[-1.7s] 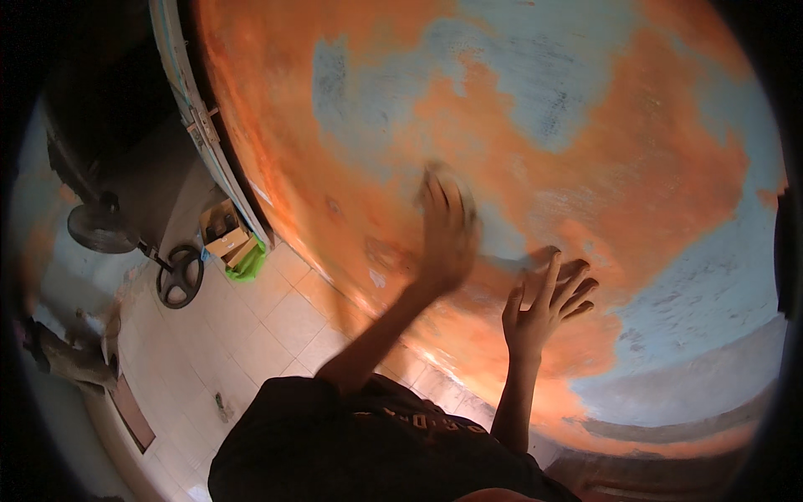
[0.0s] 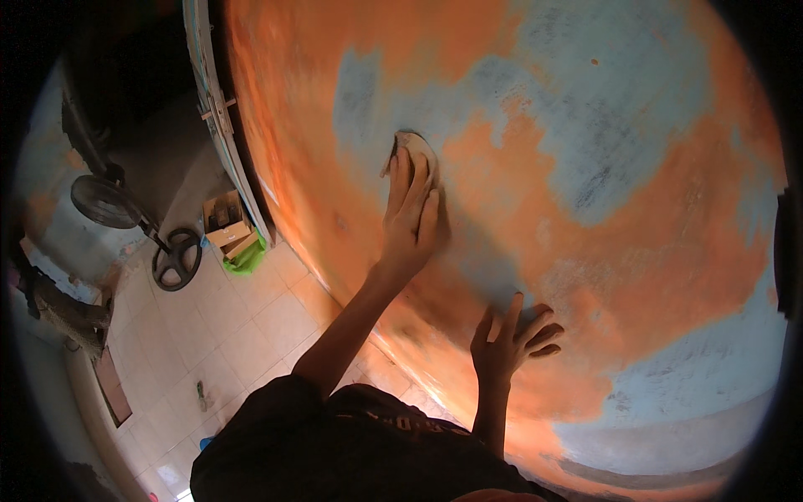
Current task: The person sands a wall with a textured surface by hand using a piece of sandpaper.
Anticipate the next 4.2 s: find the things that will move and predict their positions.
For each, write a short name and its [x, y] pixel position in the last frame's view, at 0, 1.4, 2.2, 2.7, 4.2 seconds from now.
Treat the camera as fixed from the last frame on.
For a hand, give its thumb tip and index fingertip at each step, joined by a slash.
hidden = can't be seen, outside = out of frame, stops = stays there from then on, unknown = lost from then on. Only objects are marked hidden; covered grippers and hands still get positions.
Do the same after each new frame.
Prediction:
tan sheet of sandpaper: [410, 161] [388, 136] [422, 183] [380, 198] [360, 209]
left hand: [436, 201]/[426, 162] [373, 194]/[405, 134] [308, 134]/[333, 117] [314, 154]/[337, 135] [323, 153]/[349, 132]
right hand: [492, 312]/[518, 293] [389, 212]/[392, 181] [392, 180]/[422, 165] [351, 179]/[386, 190] [355, 188]/[382, 212]

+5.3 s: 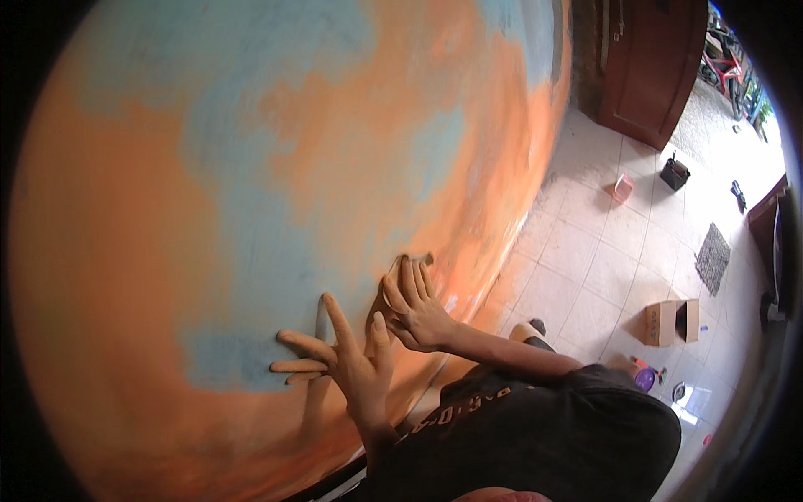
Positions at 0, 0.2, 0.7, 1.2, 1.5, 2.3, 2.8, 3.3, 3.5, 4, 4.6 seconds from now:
tan sheet of sandpaper: [413, 270] [459, 110] [465, 113] [491, 60] [485, 138] outside outside [530, 15] outside [446, 1] [312, 137]
left hand: [377, 319]/[326, 297] [402, 274]/[350, 250] [420, 230]/[369, 215] [451, 207]/[412, 180] [473, 196]/[438, 166] [630, 58]/outside [537, 100]/[497, 63] [541, 114]/[508, 80] [547, 118]/[511, 81] [391, 283]/[298, 280] [301, 399]/[244, 413]
right hand: [389, 302]/[390, 257] [421, 164]/[442, 113] [438, 160]/[455, 105] [458, 103]/[479, 63] [467, 158]/[478, 116] outside [541, 15]/outside [527, 46]/[520, 1] [512, 33]/outside [455, 95]/outside [372, 235]/[329, 40]

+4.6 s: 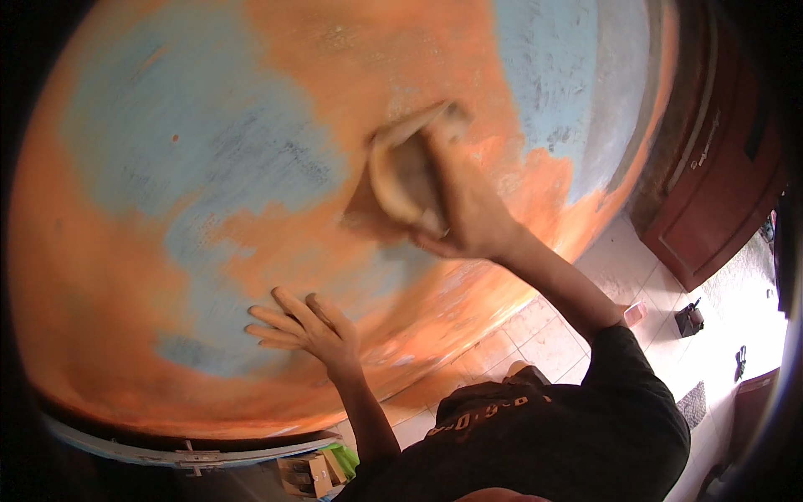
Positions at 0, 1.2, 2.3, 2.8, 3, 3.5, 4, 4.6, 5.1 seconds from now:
tan sheet of sandpaper: [412, 163] [288, 279] [262, 277] [301, 320] [336, 296] [359, 263] [350, 260] [313, 304] [351, 317]
left hand: [317, 297]/[274, 287] [301, 338]/[283, 316] [267, 368]/[260, 338] [275, 362]/[262, 334] [275, 360]/[259, 332] [275, 356]/[250, 328] [286, 355]/[259, 327] [290, 355]/[267, 329] [289, 351]/[266, 326]
right hand: [415, 222]/[438, 126] [306, 287]/[264, 270] [252, 304]/[244, 267] [286, 335]/[291, 304] [314, 318]/[328, 285] [328, 289]/[349, 254] [320, 289]/[336, 250] [301, 327]/[303, 296] [338, 325]/[353, 299]

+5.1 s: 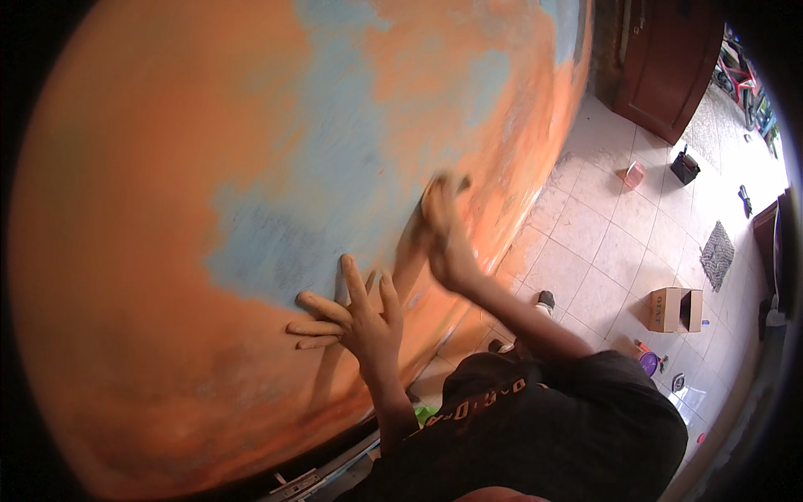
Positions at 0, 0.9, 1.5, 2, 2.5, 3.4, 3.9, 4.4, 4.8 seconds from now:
tan sheet of sandpaper: [442, 201] [540, 107] [694, 58] hidden hidden hidden hidden outside outside
left hand: [385, 276]/[347, 258] [524, 196]/[457, 153] [733, 121]/[724, 53] unknown
right hand: [428, 220]/[437, 180] [547, 130]/[539, 91] [699, 104]/[707, 53] unknown

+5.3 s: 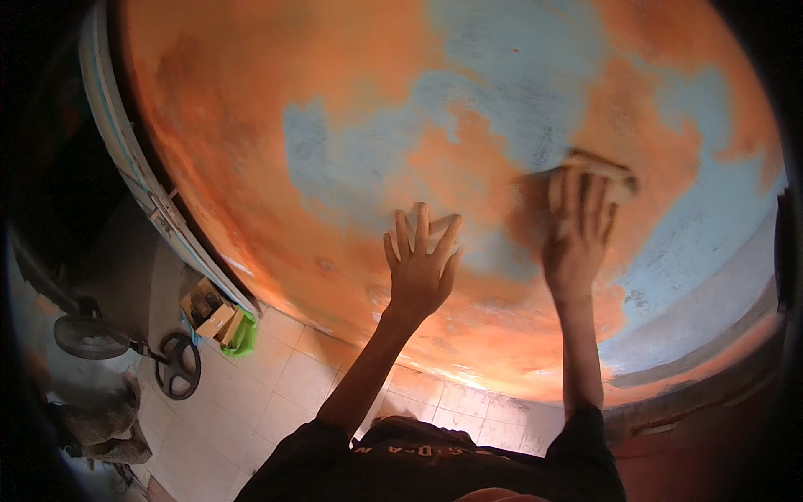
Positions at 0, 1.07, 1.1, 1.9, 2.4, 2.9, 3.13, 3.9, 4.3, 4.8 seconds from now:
tan sheet of sandpaper: [592, 183] [406, 118] [406, 118] [406, 122] [384, 165] [384, 136] [376, 152] [349, 166] [351, 174] [374, 207]
left hand: [458, 254]/[453, 219] [331, 196]/[332, 164] [332, 197]/[333, 165] [347, 200]/[352, 177] [346, 199]/[352, 179] [333, 203]/[337, 184] [332, 204]/[330, 179] [315, 204]/[321, 180] [316, 207]/[322, 183] [320, 213]/[321, 186]
right hand: [555, 218]/[553, 178] [380, 141]/[388, 100] [376, 147]/[388, 108] [377, 148]/[389, 109] [363, 171]/[382, 141] [356, 159]/[365, 122] [349, 173]/[358, 139] [325, 177]/[335, 144] [328, 186]/[336, 152] [361, 218]/[371, 188]

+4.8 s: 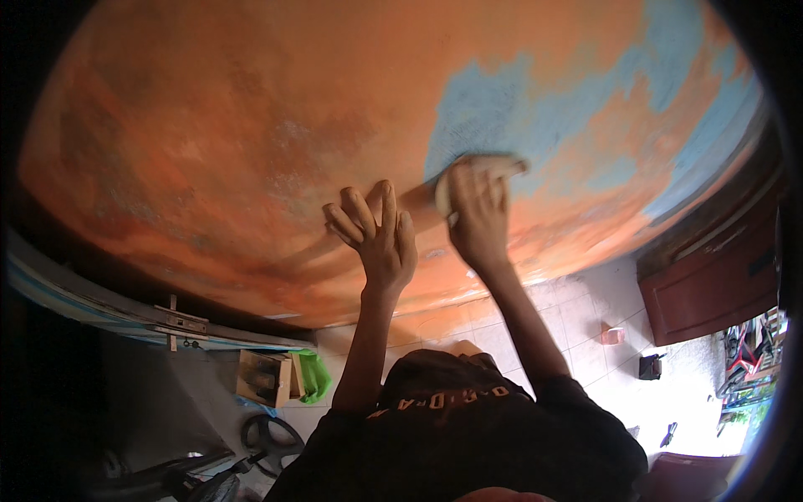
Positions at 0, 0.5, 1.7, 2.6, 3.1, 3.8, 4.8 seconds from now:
tan sheet of sandpaper: [477, 179] [549, 171] [630, 179] [650, 179] [664, 179] [696, 150] [684, 146]
left hand: [404, 219]/[380, 185] [414, 217]/[384, 184] [609, 202]/[606, 172] [652, 192]/[651, 169] [670, 189]/[670, 168] [691, 166]/[686, 148] [687, 150]/[683, 138]
right hand: [458, 198]/[465, 160] [503, 195]/[510, 163] [618, 202]/[620, 178] [644, 191]/[651, 179] [657, 188]/[663, 176] [694, 162]/[697, 148] [692, 166]/[691, 161]

